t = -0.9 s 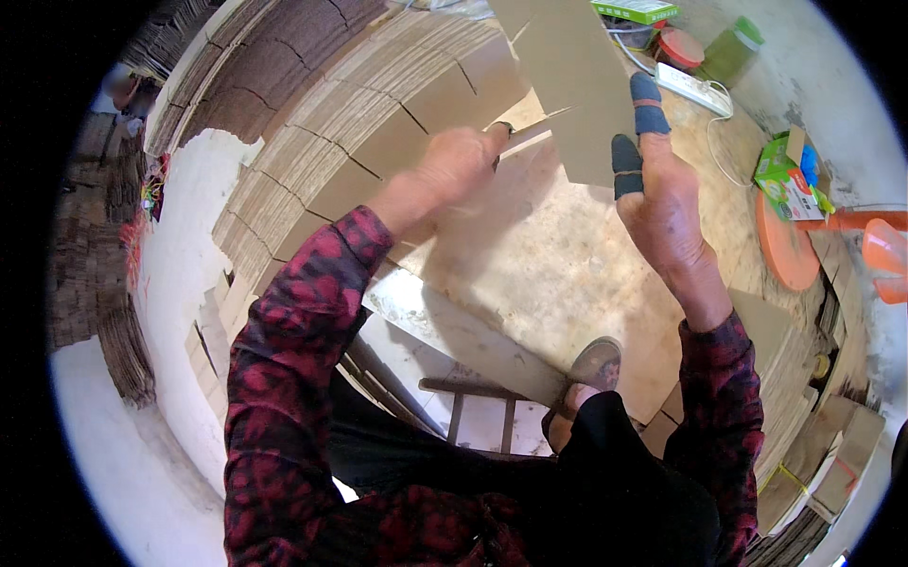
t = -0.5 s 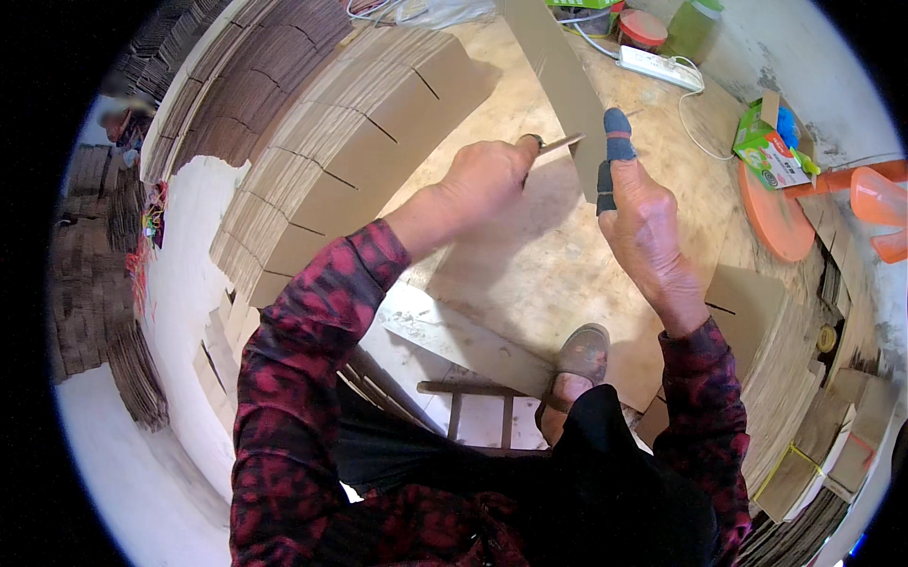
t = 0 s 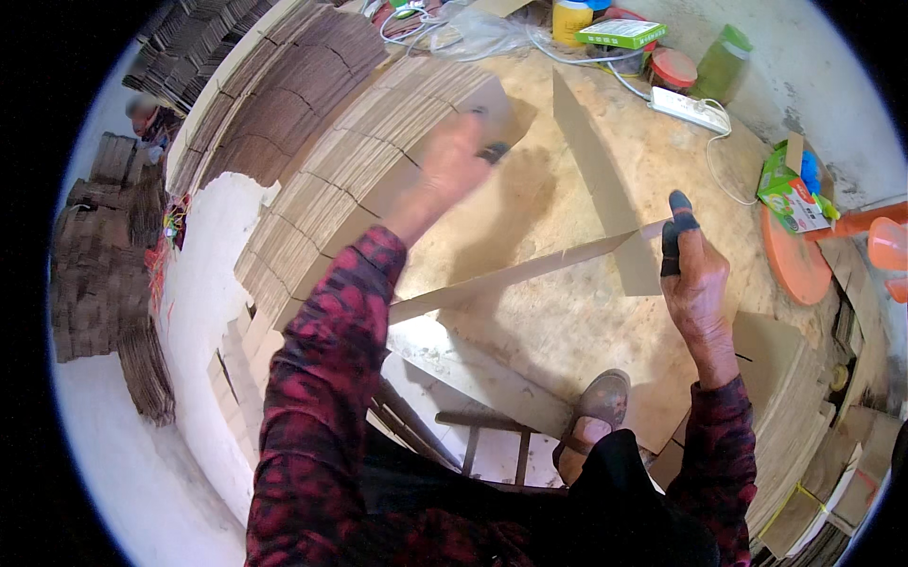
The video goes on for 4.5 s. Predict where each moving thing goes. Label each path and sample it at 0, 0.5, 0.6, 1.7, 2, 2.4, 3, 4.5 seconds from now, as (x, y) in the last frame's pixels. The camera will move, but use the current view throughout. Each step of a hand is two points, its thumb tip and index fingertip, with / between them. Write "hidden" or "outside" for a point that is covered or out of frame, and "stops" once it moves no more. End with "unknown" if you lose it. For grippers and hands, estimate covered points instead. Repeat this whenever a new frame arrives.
short slotted cardboard strip: (603, 184) (594, 180) (579, 170) (586, 210) (573, 213) (588, 205) (609, 211) (675, 175)
long slotted cardboard strip: (514, 272) (482, 285) (473, 288) (496, 302) (485, 311) (495, 325) (529, 350) (580, 307)
long slotted cardboard strip: (380, 196) (413, 211) (412, 230) (491, 259) (467, 269) (466, 295) (510, 311) (551, 251)
long slotted cardboard strip: hidden hidden (382, 188) (382, 188) (401, 189) (407, 217) (462, 259) (501, 202)
left hand: (499, 157)/(491, 130) (432, 174)/(435, 160) (444, 189)/(447, 176) (515, 164)/(502, 139) (402, 140)/(387, 126) (406, 179)/(415, 166) (493, 212)/(507, 199) (441, 378)/(451, 351)
right hand: (668, 245)/(672, 199) (636, 215)/(623, 168) (629, 214)/(615, 169) (628, 250)/(618, 211) (612, 246)/(598, 193) (622, 238)/(617, 174) (643, 257)/(637, 191) (727, 358)/(741, 327)

